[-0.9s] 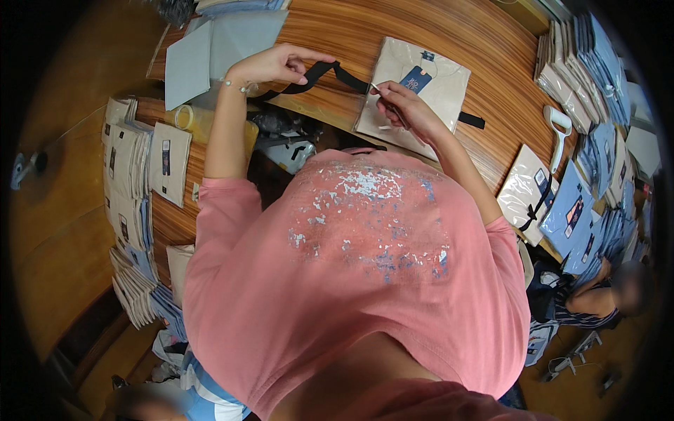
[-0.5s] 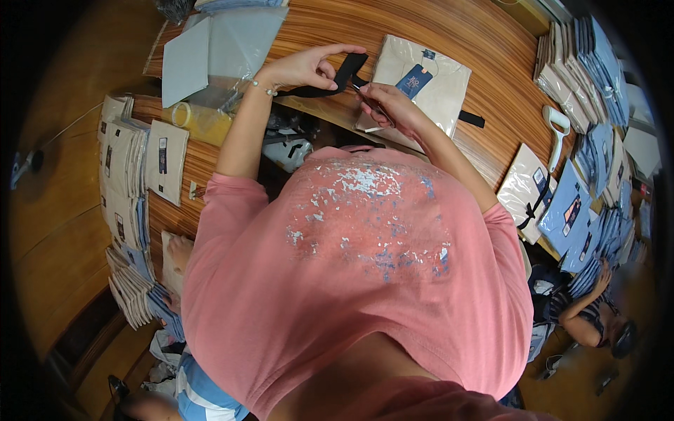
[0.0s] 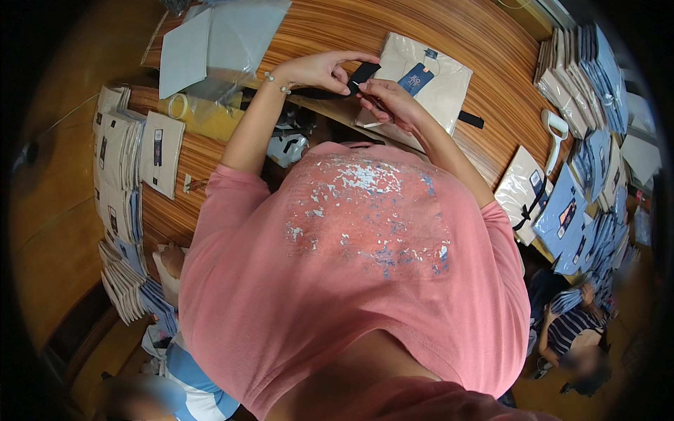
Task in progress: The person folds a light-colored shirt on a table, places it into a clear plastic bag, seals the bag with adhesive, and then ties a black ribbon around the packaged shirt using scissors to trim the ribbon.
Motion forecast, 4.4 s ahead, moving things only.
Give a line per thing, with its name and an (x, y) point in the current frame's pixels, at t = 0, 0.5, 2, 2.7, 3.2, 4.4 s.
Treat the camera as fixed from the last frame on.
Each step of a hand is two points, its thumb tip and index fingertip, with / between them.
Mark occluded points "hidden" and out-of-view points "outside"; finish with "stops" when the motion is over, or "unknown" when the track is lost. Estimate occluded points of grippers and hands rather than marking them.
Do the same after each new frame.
black ribbon: (364, 74) (370, 73) (363, 74) (361, 66) (362, 61) (427, 92)
small thread-snip scissors: (372, 99) (375, 101) (519, 104) (524, 115) stops
left hand: (348, 94)/(377, 63) (351, 95)/(383, 65) (337, 63)/(340, 55) (316, 50)/(307, 52) (338, 45)/(329, 51) (432, 94)/(425, 91)
right hand: (362, 85)/(360, 97) (366, 86)/(368, 96) (514, 102)/(521, 104) (491, 126)/(495, 125) (501, 124)/(502, 125) (447, 93)/(447, 92)

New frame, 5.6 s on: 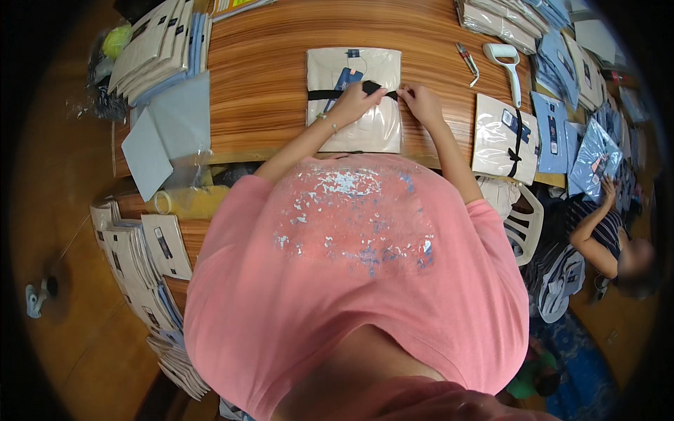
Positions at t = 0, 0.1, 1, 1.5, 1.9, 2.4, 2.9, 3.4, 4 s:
cream shirt in clear plastic bag: (354, 100) (354, 100) (354, 100) (354, 100) (354, 100) (356, 99) (536, 130) (504, 145) (512, 146)
black ribbon: (375, 89) (381, 87) (379, 103) (382, 100) (376, 100) (356, 94) (530, 156) (512, 140) (522, 140)
left hand: (384, 100)/(376, 99) (387, 100)/(380, 96) (380, 93)/(384, 93) (383, 92)/(384, 88) (382, 92)/(384, 90) (325, 56)/(319, 51) (477, 128)/(483, 122) (368, 88)/(366, 85) (376, 73)/(359, 51)
right hand: (399, 93)/(407, 96) (394, 94)/(402, 97) (385, 116)/(385, 115) (386, 93)/(380, 90) (384, 94)/(382, 91) (390, 99)/(394, 99) (567, 115)/(574, 110) (493, 133)/(502, 113) (498, 168)/(517, 159)

